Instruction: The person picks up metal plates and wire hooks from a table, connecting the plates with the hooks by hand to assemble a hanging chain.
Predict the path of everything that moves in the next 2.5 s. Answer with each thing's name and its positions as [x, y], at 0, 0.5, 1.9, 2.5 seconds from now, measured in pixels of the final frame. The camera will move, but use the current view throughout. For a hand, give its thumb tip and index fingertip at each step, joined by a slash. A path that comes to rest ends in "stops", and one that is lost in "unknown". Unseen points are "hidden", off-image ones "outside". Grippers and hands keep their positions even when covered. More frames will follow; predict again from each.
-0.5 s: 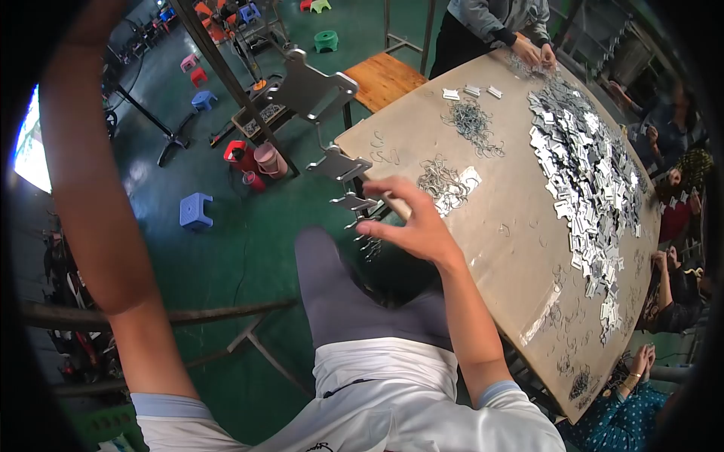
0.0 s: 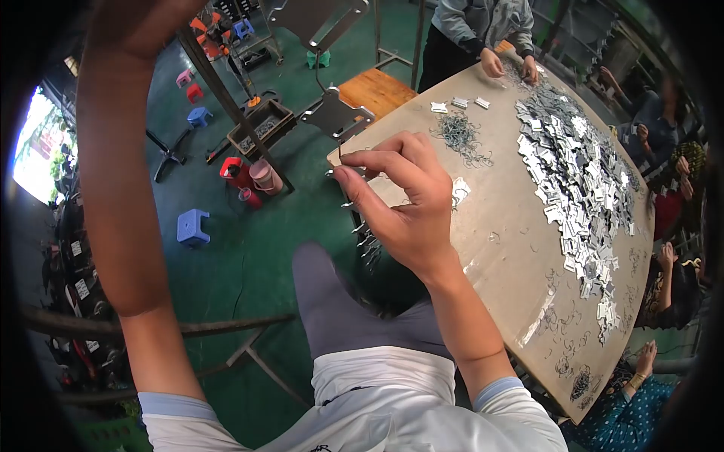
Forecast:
long chain of metal plates and wire hooks: [358, 215] [401, 198] [454, 213] [392, 214]
short chain of hooked metal plates: [326, 66] [418, 59] [491, 166] [479, 176]
right hand: [346, 176]/[354, 157] [392, 161]/[397, 154] [484, 183]/[479, 182] [390, 172]/[389, 171]

